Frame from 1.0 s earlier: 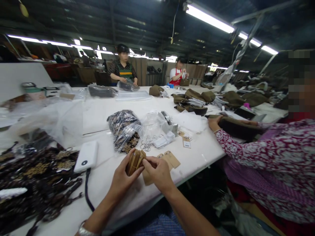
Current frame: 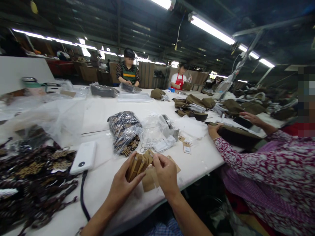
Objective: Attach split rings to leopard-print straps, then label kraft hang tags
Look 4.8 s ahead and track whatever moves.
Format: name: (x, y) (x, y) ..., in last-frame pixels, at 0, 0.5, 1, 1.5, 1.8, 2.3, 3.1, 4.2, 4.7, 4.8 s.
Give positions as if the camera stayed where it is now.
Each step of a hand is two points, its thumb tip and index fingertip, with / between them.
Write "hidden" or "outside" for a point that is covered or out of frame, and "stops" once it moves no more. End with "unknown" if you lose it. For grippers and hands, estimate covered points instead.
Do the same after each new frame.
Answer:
stack of kraft hang tags: (137, 167) (112, 160) (126, 163) (128, 163) (128, 164) (128, 164) (104, 174) (126, 175) (119, 173) (109, 171)
kraft hang tag: (148, 158) (133, 185) (131, 189) stops
kraft hang tag: hidden hidden hidden (138, 150) (138, 152) (139, 154) (116, 192) stops
kraft hang tag: hidden hidden hidden hidden hidden hidden hidden (136, 160) (153, 155) (172, 152)
left hand: (142, 171)/(135, 153) (121, 159)/(108, 148) (134, 165)/(123, 149) (135, 167)/(124, 150) (134, 167)/(123, 150) (136, 169)/(125, 150) (114, 176)/(99, 158) (131, 179)/(122, 160) (128, 172)/(116, 156) (120, 170)/(108, 155)
right hand: (155, 155)/(150, 160) (138, 170)/(136, 174) (136, 159)/(132, 157) (142, 155)/(139, 158) (140, 156)/(139, 157) (146, 151)/(145, 153) (124, 166)/(123, 163) (138, 160)/(138, 165) (163, 148)/(159, 151) (177, 146)/(174, 148)

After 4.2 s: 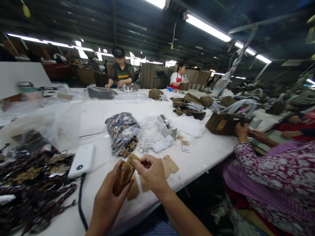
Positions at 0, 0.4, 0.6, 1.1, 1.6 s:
stack of kraft hang tags: (124, 176) (117, 175) (107, 173) (107, 167) (110, 164)
kraft hang tag: (133, 161) (150, 155) (169, 151) (180, 158) (178, 157)
left hand: (129, 180)/(119, 161) (125, 174)/(113, 158) (117, 171)/(105, 158) (113, 168)/(103, 156) (114, 164)/(107, 153)
right hand: (135, 161)/(135, 166) (160, 148)/(156, 151) (174, 145)/(171, 148) (180, 150)/(177, 149) (175, 168)/(174, 160)

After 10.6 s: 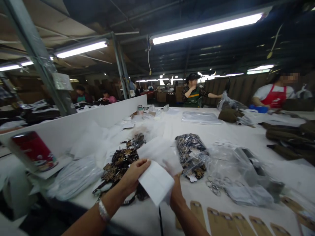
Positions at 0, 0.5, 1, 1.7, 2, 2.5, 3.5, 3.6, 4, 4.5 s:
translucent plastic bag: (160, 154) (91, 143) (91, 144) hidden hidden hidden hidden hidden hidden hidden
strip of barcode labels: (156, 182) hidden hidden outside outside outside outside outside outside (234, 190)
left hand: (151, 163)/(152, 165) (96, 139)/(96, 139) (114, 143)/(113, 140) outside/(237, 216) outside/(224, 202) outside outside outside outside/(239, 221) (216, 204)/(203, 184)

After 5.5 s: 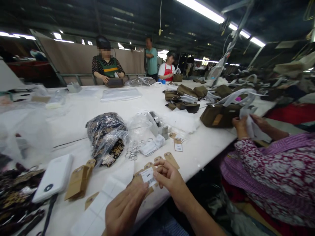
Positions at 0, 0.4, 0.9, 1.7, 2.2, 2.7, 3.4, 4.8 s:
white barcode sticker: (148, 177) (183, 158) (176, 162) (174, 163) stops
left hand: (139, 197)/(147, 187) (152, 179)/(159, 170) (160, 172)/(170, 168) (160, 175)/(170, 171) (160, 177)/(170, 171) (161, 174)/(171, 168) (166, 174)/(173, 170) (114, 175)/(111, 167)
right hand: (153, 173)/(155, 166) (184, 155)/(185, 153) (179, 157)/(180, 156) (177, 159)/(179, 159) (176, 160)/(179, 160) (177, 160)/(179, 160) (176, 160)/(178, 161) (166, 174)/(160, 171)

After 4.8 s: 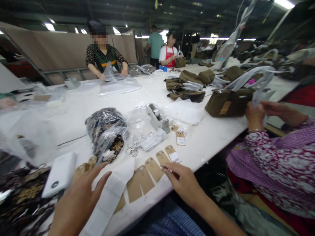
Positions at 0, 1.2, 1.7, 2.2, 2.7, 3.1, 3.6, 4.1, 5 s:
strip of barcode labels: (109, 197) (130, 220) (140, 200) (148, 206) (147, 203) (141, 172) (131, 149) stops
white barcode sticker: hidden hidden hidden hidden hidden (107, 154) (114, 170) (140, 172) (170, 177)
left hand: (111, 175)/(109, 165) (128, 186)/(125, 165) (131, 187)/(128, 174) (143, 197)/(146, 190) (136, 196)/(139, 189) (96, 181)/(101, 174) (104, 190)/(110, 179) (130, 190)/(131, 178) (160, 171)/(156, 160)
right hand: (165, 171)/(159, 168) (143, 196)/(136, 193) (149, 197)/(149, 193) (149, 201)/(145, 191) (148, 198)/(143, 190) (137, 163)/(137, 158) (125, 161)/(127, 152) (142, 171)/(145, 170) (173, 173)/(174, 169)

